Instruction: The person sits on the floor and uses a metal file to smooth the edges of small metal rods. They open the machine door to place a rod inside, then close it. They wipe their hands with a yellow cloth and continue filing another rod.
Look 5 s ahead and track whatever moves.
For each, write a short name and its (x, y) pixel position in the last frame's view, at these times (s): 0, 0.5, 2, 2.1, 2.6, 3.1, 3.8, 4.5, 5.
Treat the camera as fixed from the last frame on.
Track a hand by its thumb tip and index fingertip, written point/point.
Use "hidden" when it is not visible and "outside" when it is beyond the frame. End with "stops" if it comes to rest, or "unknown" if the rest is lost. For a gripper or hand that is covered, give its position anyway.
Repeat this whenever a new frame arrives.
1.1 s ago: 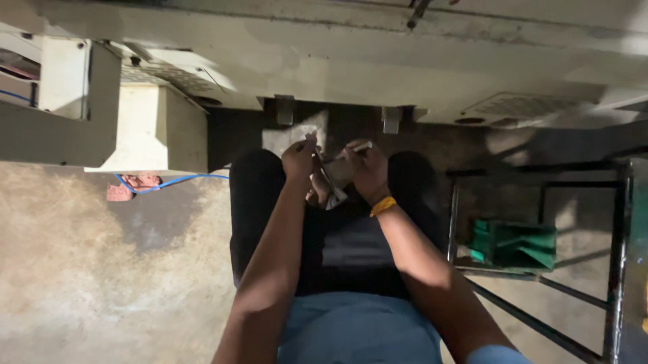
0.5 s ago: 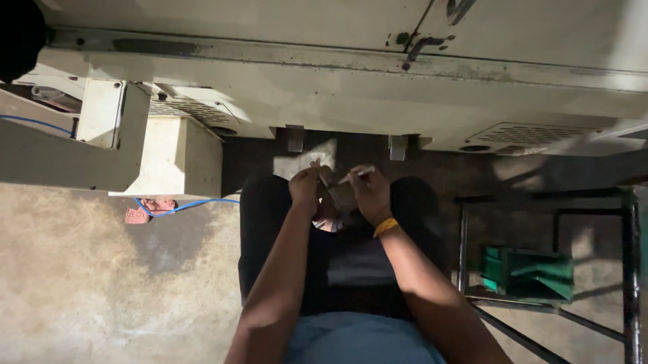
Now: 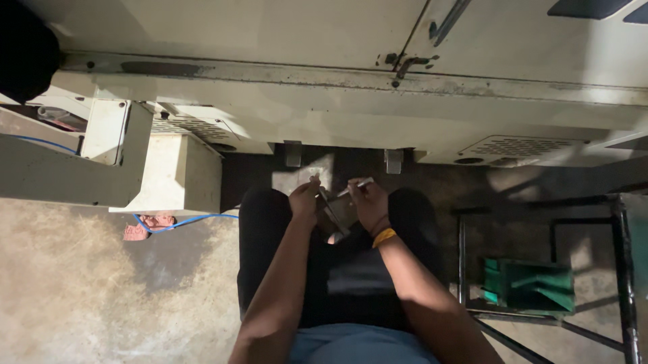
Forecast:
slender dark metal rod: (327, 203) (321, 196) (324, 189) (320, 187) (321, 181) (321, 183) (324, 188) (323, 187) (321, 192)
shiny silver metal rod: (355, 186) (355, 184) (360, 178) (361, 176) (352, 180) (350, 180) (351, 180) (349, 180) (379, 172)
right hand: (350, 185)/(349, 184) (347, 186)/(352, 179) (335, 193)/(349, 180) (335, 192)/(350, 178) (330, 191)/(341, 185) (336, 188)/(342, 183) (335, 191)/(343, 184) (331, 192)/(341, 186) (361, 173)/(365, 171)

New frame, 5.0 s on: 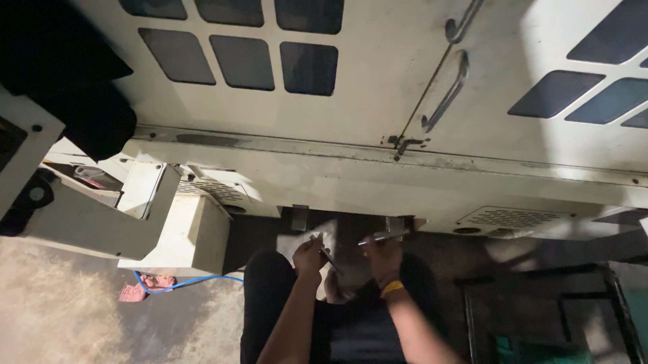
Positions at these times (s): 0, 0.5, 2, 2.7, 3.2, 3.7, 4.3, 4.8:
shiny silver metal rod: (383, 238) (357, 245) (367, 245) (364, 246) (366, 245) (362, 248) stops
right hand: (366, 239)/(369, 237) (342, 253)/(346, 249) (353, 246)/(355, 245) (350, 250)/(354, 247) stops

